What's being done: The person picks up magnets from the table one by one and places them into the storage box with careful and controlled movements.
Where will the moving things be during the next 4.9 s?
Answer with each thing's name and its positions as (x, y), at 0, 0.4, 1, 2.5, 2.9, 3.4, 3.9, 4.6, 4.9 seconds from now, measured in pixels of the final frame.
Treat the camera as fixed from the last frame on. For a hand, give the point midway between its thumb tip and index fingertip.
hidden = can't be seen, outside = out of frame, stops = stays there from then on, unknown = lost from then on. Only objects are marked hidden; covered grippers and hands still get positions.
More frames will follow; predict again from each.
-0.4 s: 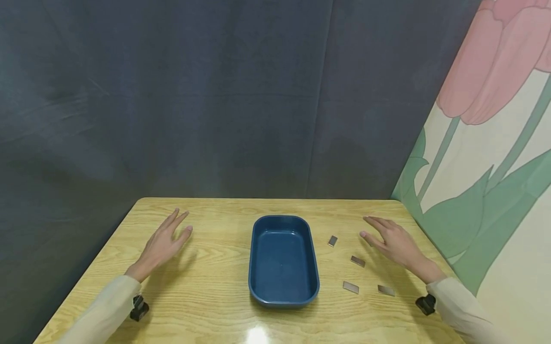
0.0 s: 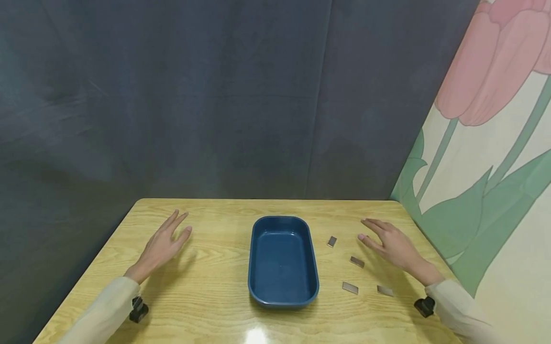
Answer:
left hand: (194, 221) (196, 221) (199, 222) (206, 227) (209, 227) (214, 229) (217, 231) (222, 236) (225, 238)
right hand: (367, 229) (366, 232) (363, 237) (357, 248) (357, 251) (358, 256) (356, 260) (353, 269) (352, 273)

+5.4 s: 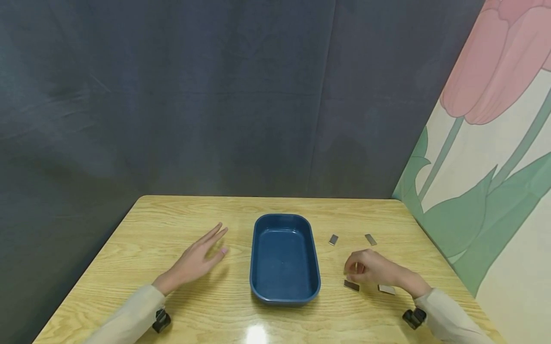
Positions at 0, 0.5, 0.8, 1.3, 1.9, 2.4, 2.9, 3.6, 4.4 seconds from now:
left hand: (232, 239) (238, 241) (243, 243) unknown
right hand: (352, 276) (352, 279) (351, 280) (352, 283) stops

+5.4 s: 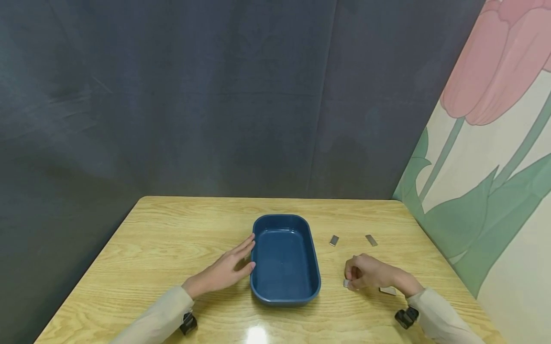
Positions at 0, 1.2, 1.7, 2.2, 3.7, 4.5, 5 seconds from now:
flat rectangular silver magnet: (350, 285) (348, 284) (347, 281) (344, 276) (339, 265) (335, 262) (328, 259)
right hand: (354, 284) (353, 285) (351, 278) (349, 273) (343, 264) (339, 261) (334, 257)

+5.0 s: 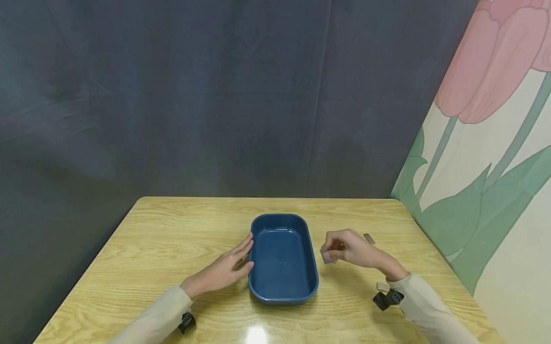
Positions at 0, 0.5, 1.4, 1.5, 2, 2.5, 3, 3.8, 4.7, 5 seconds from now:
flat rectangular silver magnet: (326, 257) (319, 256) (305, 259) (304, 259) (298, 260) (291, 261) (286, 263) (280, 266) (273, 275) (272, 278)
right hand: (332, 255) (325, 254) (310, 256) (309, 257) (303, 258) (298, 261) (293, 263) (287, 265) (279, 272) (278, 274)

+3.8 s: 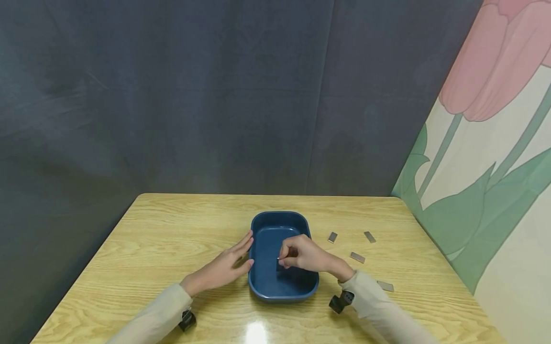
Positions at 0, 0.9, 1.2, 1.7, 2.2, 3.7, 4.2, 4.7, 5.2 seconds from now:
flat rectangular silver magnet: (280, 265) (273, 273) (272, 276) (269, 278) (267, 280) (266, 282) stops
right hand: (287, 264) (278, 270) (278, 273) (276, 275) (275, 277) stops

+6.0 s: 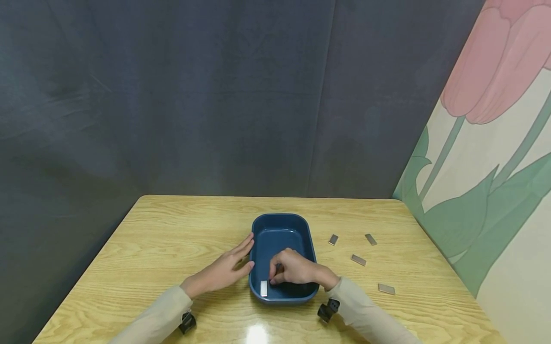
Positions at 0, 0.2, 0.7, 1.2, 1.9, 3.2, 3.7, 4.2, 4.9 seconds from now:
right hand: (277, 283) (278, 281) (286, 275) (291, 272) (296, 265) (311, 260) (317, 258) (327, 257) (335, 254)

